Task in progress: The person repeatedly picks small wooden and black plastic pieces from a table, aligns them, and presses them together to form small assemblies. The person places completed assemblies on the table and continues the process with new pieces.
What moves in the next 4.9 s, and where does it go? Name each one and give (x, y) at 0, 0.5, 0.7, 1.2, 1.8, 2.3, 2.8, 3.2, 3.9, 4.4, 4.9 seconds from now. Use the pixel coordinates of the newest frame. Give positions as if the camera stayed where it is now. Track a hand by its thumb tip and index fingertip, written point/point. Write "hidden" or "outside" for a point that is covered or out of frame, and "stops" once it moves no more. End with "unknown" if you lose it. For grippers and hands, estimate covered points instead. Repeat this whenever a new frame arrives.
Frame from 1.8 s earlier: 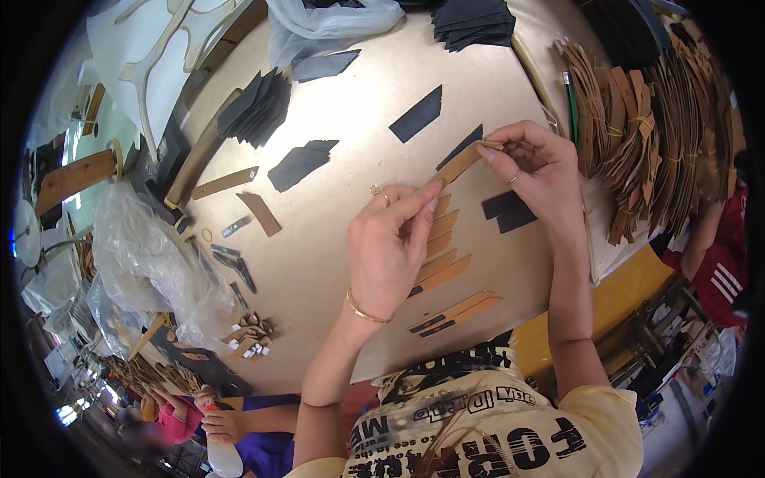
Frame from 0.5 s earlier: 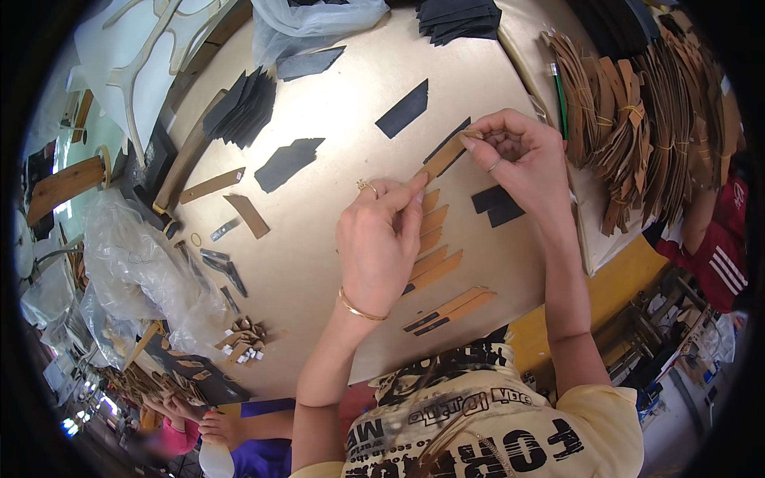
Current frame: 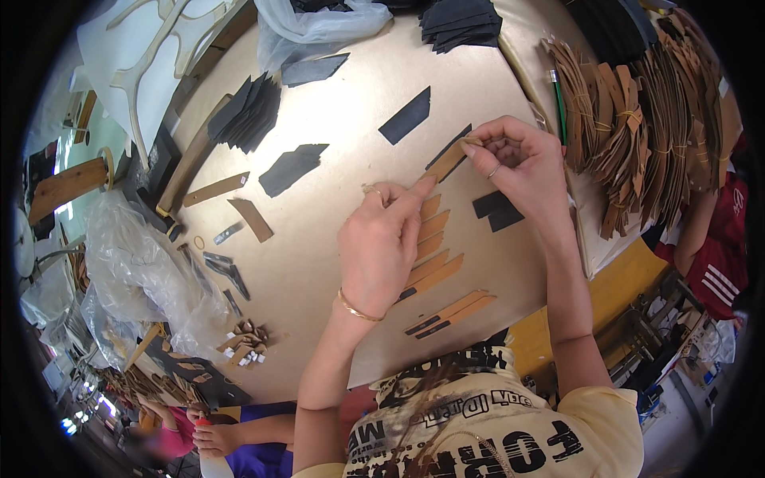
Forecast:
tan strip with dark end: (446, 163) (450, 162) (450, 161) (450, 160) (452, 156) (390, 161) (377, 161) (382, 157) (391, 135) (376, 151) (376, 151)
black angled piece: (449, 146) (449, 146) (449, 146) (449, 146) (449, 150) (390, 159) (375, 165) (379, 161) (389, 136) (375, 151) (377, 150)
small white label: hidden hidden hidden hidden hidden hidden hidden hidden hidden (155, 331) (365, 176)
left hand: (411, 204)/(428, 179) (410, 208)/(430, 179) (412, 207)/(432, 178) (417, 210)/(431, 179) (417, 202)/(433, 179) (369, 197)/(362, 181) (352, 189)/(346, 178) (361, 175)/(358, 173) (167, 267)/(164, 269) (149, 306)/(147, 299) (354, 170)/(353, 179)
right hand: (468, 150)/(471, 141) (469, 138)/(476, 119) (469, 131)/(479, 114) (468, 128)/(491, 110) (484, 162)/(465, 139) (410, 202)/(395, 167) (373, 161)/(376, 153) (383, 147)/(384, 147) (389, 129)/(391, 130) (377, 145)/(383, 144) (374, 149)/(379, 146)

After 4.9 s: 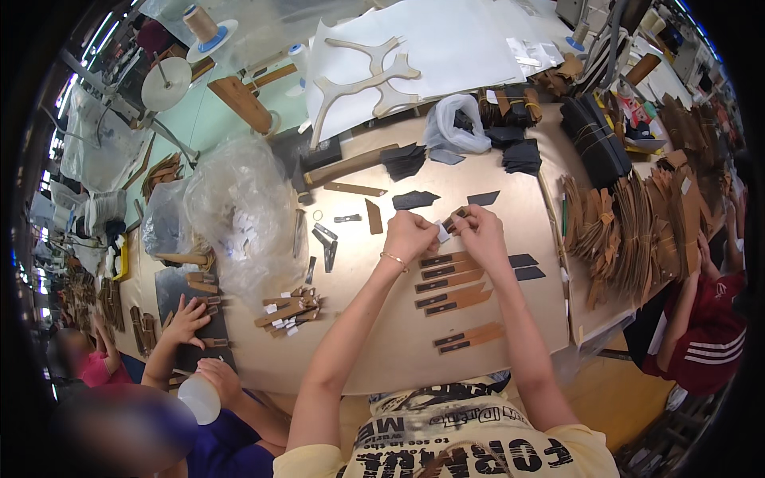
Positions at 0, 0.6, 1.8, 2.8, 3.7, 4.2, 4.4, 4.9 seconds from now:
tan strip with dark end: (455, 220) (456, 221) (440, 223) (287, 299) hidden hidden hidden hidden
small white label: (442, 234) (442, 227) hidden (288, 306) hidden hidden hidden hidden
tan strip with dark end: (446, 259) (446, 259) (446, 259) (446, 259) (454, 257) (437, 251) (413, 298) (400, 278)
left hand: (439, 227)/(433, 234) (436, 221)/(433, 229) (429, 217)/(427, 221) (219, 257)/(217, 251) (200, 241)/(203, 236) (351, 269)/(337, 278) (377, 273)/(380, 275) (403, 283)/(401, 296)
right hand: (456, 217)/(457, 218) (458, 217)/(458, 218) (455, 240)/(446, 225) (301, 292)/(305, 278) (480, 256)/(485, 243) (454, 261)/(457, 256) (445, 300)/(439, 296) (496, 282)/(510, 258)

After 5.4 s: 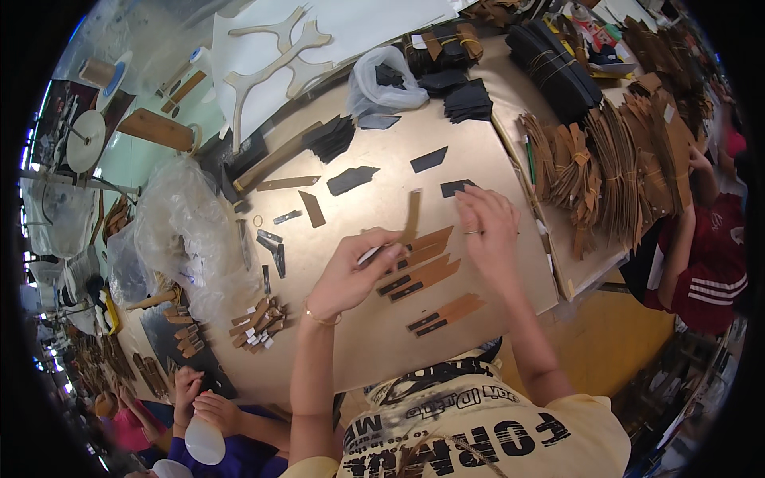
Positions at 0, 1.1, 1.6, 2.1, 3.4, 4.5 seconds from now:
tan strip with dark end: (409, 227) (452, 177) (451, 175) (451, 175) (460, 174) (462, 171)
small white label: (368, 255) (403, 204) (403, 203) (404, 203) (412, 196) (423, 203)
left hand: (398, 248)/(408, 242) (434, 198)/(427, 200) (431, 196)/(425, 199) (431, 195)/(425, 199) (437, 194)/(426, 200) (448, 197)/(441, 200)
right hand: (457, 211)/(466, 180) (465, 197)/(465, 178) (463, 195)/(467, 173) (462, 193)/(469, 168) (481, 194)/(491, 171) (461, 186)/(465, 190)

